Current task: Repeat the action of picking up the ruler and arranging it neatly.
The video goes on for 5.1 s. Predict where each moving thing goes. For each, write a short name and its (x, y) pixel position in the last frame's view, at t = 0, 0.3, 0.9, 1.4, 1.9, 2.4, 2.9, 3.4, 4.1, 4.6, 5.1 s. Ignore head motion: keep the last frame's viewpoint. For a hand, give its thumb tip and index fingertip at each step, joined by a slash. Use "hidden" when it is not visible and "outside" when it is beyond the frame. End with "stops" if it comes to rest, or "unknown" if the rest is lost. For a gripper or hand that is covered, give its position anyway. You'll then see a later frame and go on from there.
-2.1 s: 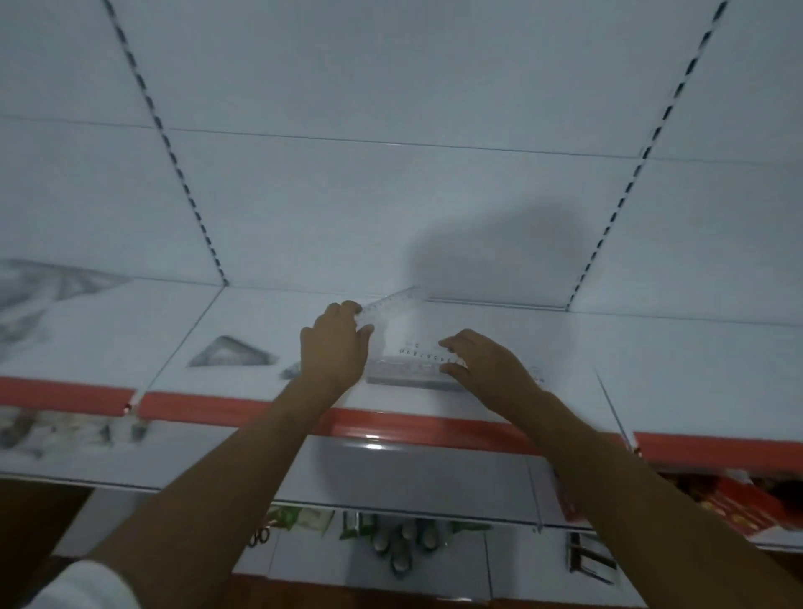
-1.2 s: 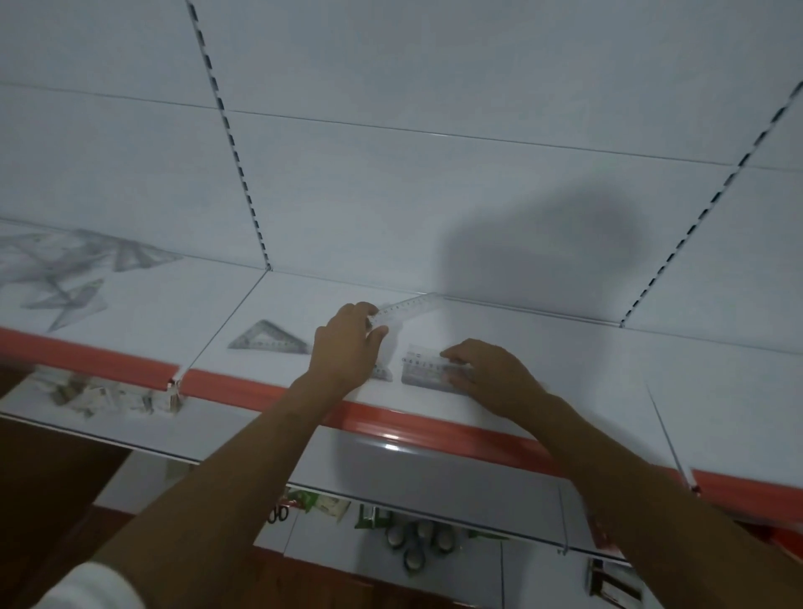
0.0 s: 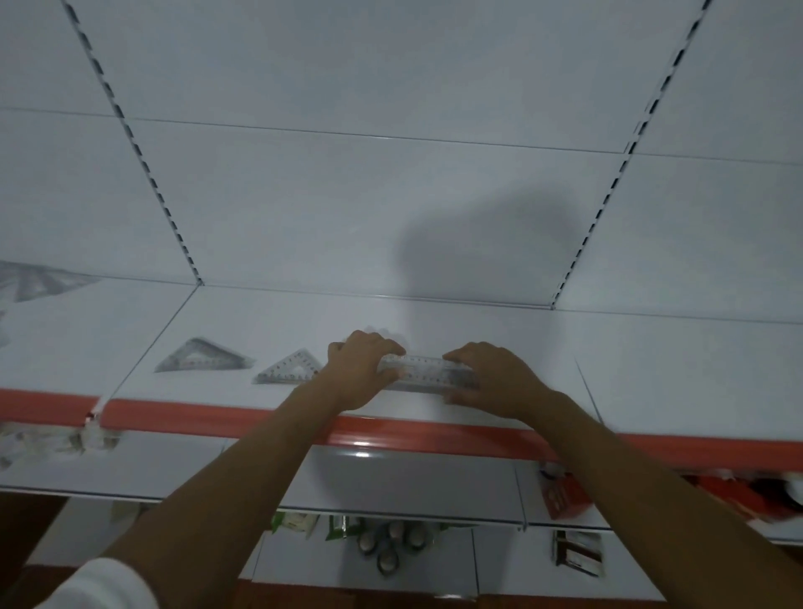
clear straight ruler: (424, 368) (415, 373) (415, 371) (418, 373) (404, 375) hidden hidden hidden hidden hidden hidden
left hand: (401, 365)/(404, 346) (384, 378)/(386, 347) (370, 384)/(374, 359) (362, 373)/(375, 360) (375, 397)/(373, 347) (193, 397)/(173, 360) outside outside outside outside outside
right hand: (442, 395)/(443, 354) (446, 390)/(446, 358) (456, 390)/(453, 358) (461, 389)/(448, 366) (426, 366)/(438, 329) (210, 356)/(228, 333) outside outside outside outside outside

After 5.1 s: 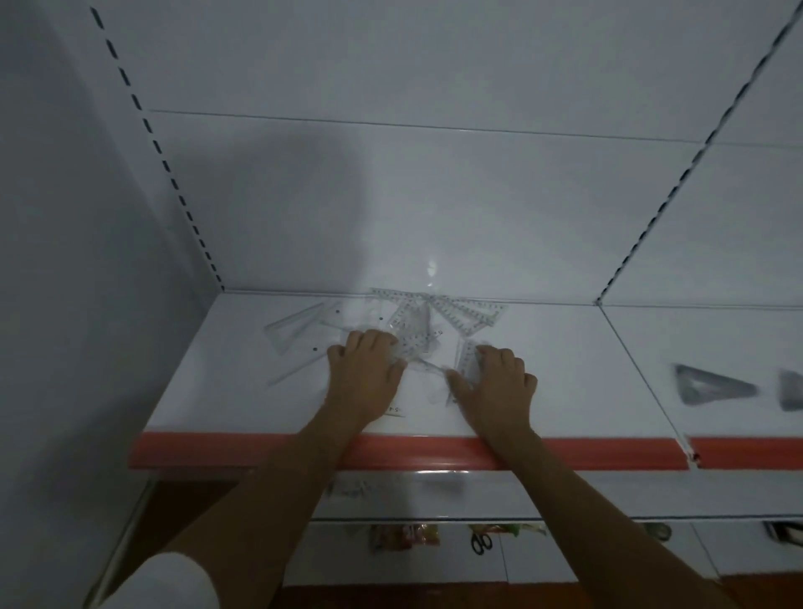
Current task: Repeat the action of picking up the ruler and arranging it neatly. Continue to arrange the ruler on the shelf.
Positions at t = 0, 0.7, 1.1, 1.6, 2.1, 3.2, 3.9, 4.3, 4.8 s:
clear long set square: hidden (405, 333) (412, 337) (411, 344) (420, 343) (782, 422) outside outside outside
clear small set square: (465, 364) (452, 367) (459, 373) (481, 350) (490, 346) (788, 458) outside outside outside
left hand: (401, 354)/(396, 337) (370, 363)/(380, 336) (373, 363)/(387, 351) (371, 365)/(387, 350) (372, 376)/(385, 343) (772, 474)/(765, 467) outside outside outside
right hand: (449, 368)/(478, 351) (468, 362)/(469, 341) (464, 368)/(483, 348) (488, 358)/(505, 343) (495, 357)/(496, 366) (754, 501)/(770, 491) outside outside outside

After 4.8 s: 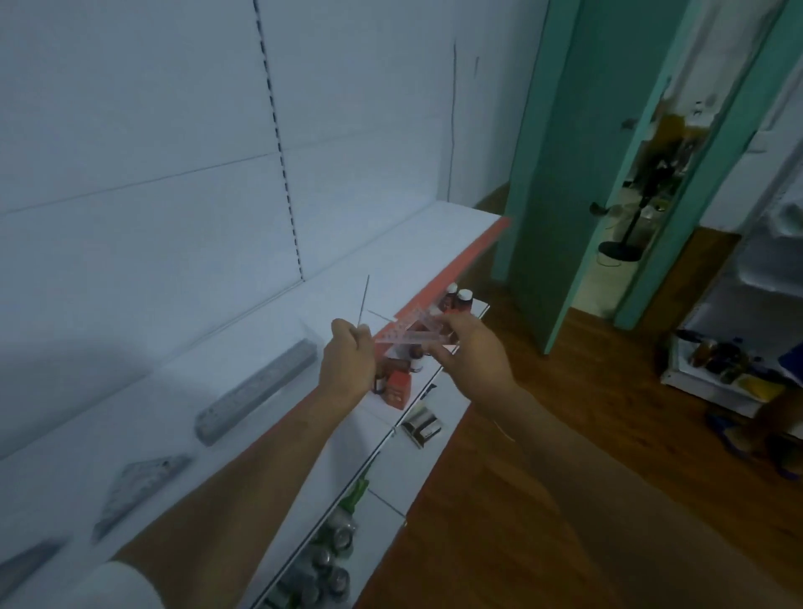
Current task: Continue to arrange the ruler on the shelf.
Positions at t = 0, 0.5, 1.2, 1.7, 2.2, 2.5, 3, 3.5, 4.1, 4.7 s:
clear long set square: (364, 308) (127, 408) outside (19, 524) outside outside outside outside outside hidden
clear small set square: (415, 330) (212, 391) (131, 482) (132, 483) (142, 477) (148, 473) (148, 473) (148, 473) (148, 473) hidden
left hand: (361, 320)/(358, 335) (126, 433)/(135, 443) (10, 564)/outside (49, 538)/outside outside outside outside outside outside unknown
right hand: (423, 342)/(431, 315) (234, 400)/(233, 369) (139, 485)/(142, 454) (134, 482)/(130, 443) (5, 554)/outside outside (32, 578)/(4, 557) (45, 568)/(15, 563) (17, 582)/(1, 549) unknown

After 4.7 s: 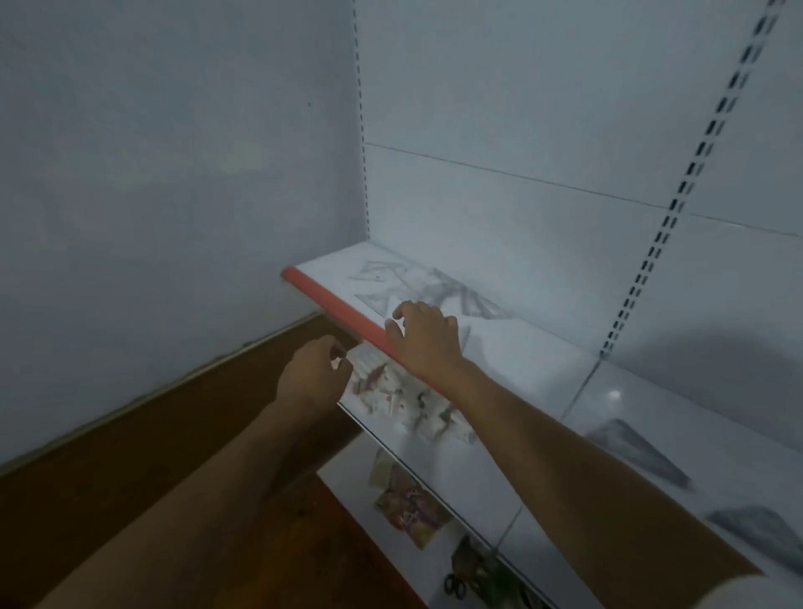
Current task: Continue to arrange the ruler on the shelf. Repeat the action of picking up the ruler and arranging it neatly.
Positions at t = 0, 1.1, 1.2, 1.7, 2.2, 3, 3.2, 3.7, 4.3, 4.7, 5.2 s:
clear plastic set square: hidden hidden hidden hidden hidden (411, 289) (416, 293) (426, 294) (431, 298) (423, 283) (441, 333)
clear plastic set square: hidden hidden hidden hidden hidden hidden hidden (406, 290) (397, 273) (391, 280) (436, 312)
left hand: (346, 359)/(344, 356) (314, 261)/(312, 266) (337, 259)/(334, 263) (382, 306)/(380, 289) (382, 304)/(380, 290) (394, 297)/(391, 278) (409, 304)/(412, 288) (397, 294)/(399, 296) (392, 273)/(393, 284) (395, 272)/(397, 280) (441, 314)/(434, 315)
right hand: (389, 318)/(395, 314) (316, 251)/(322, 252) (338, 251)/(346, 252) (404, 301)/(427, 300) (415, 310)/(422, 308) (419, 298)/(420, 306) (423, 303)/(420, 308) (437, 304)/(433, 302) (442, 299)/(442, 296) (426, 278)/(423, 285) (453, 320)/(449, 336)

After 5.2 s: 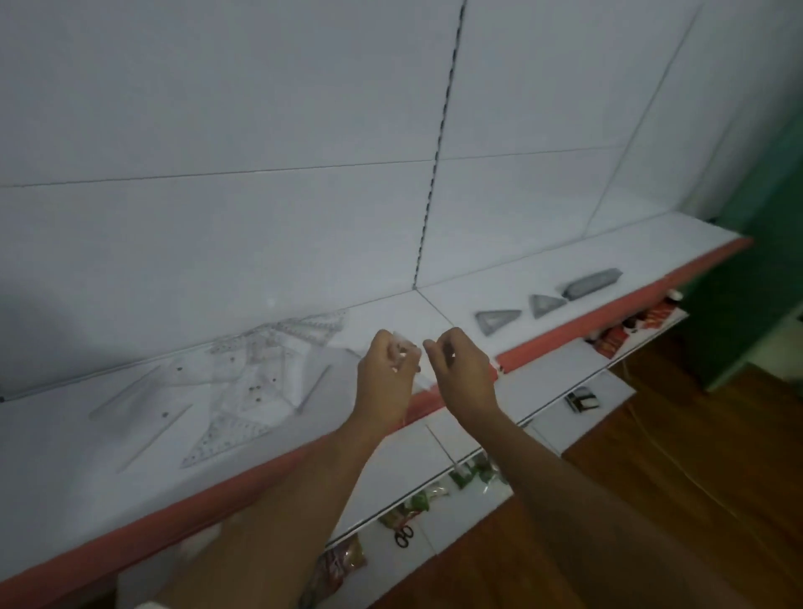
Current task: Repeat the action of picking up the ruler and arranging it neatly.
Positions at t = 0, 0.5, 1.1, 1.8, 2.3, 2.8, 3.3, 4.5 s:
clear plastic set square: (429, 362) (593, 365) (714, 331) (624, 271) (525, 292) (495, 316) (491, 319) (504, 314)
clear plastic set square: (403, 352) (574, 355) (656, 324) (595, 264) (497, 305) (479, 316) (477, 317) (500, 306)
left hand: (413, 348)/(405, 356) (582, 336)/(573, 347) (663, 321)/(660, 323) (588, 266)/(595, 266) (498, 304)/(504, 303) (485, 319)/(486, 322) (484, 311)/(485, 319) (492, 312)/(481, 309)
right hand: (430, 341)/(439, 356) (599, 378)/(602, 356) (731, 343)/(735, 329) (640, 278)/(638, 266) (541, 297)/(531, 286) (514, 309)/(501, 304) (512, 310)/(500, 303) (519, 301)/(507, 293)

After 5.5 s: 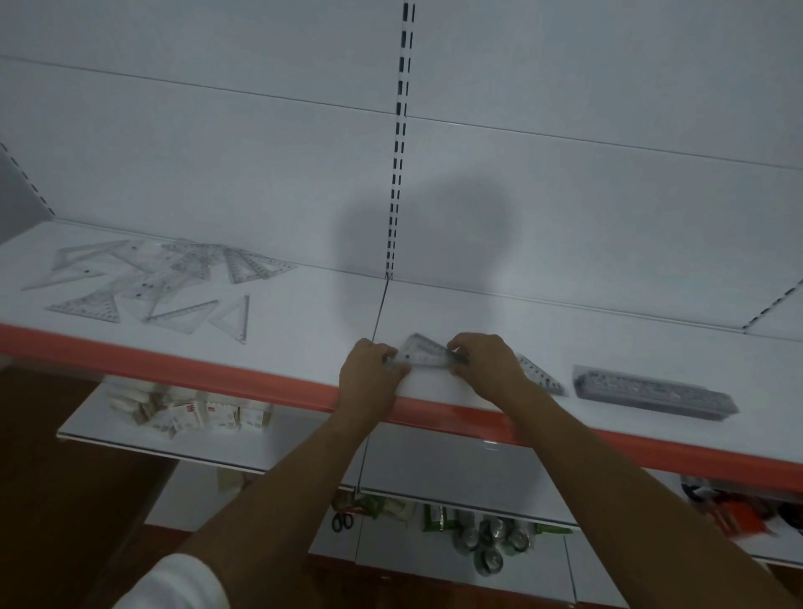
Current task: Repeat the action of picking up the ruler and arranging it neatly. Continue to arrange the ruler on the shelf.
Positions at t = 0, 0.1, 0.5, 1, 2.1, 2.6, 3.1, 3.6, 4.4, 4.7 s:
left hand: (406, 359)/(393, 348) (406, 361)/(395, 348) (399, 357)/(392, 348) (399, 355)/(393, 349) (401, 365)/(381, 351) (80, 430)/(59, 413) outside outside (85, 303)/(91, 270) (81, 295)/(91, 279)
right hand: (452, 366)/(450, 344) (452, 368)/(450, 347) (443, 371)/(445, 350) (444, 371)/(446, 353) (434, 369)/(446, 345) (85, 382)/(113, 359) outside outside (141, 282)/(188, 270) (141, 294)/(170, 285)

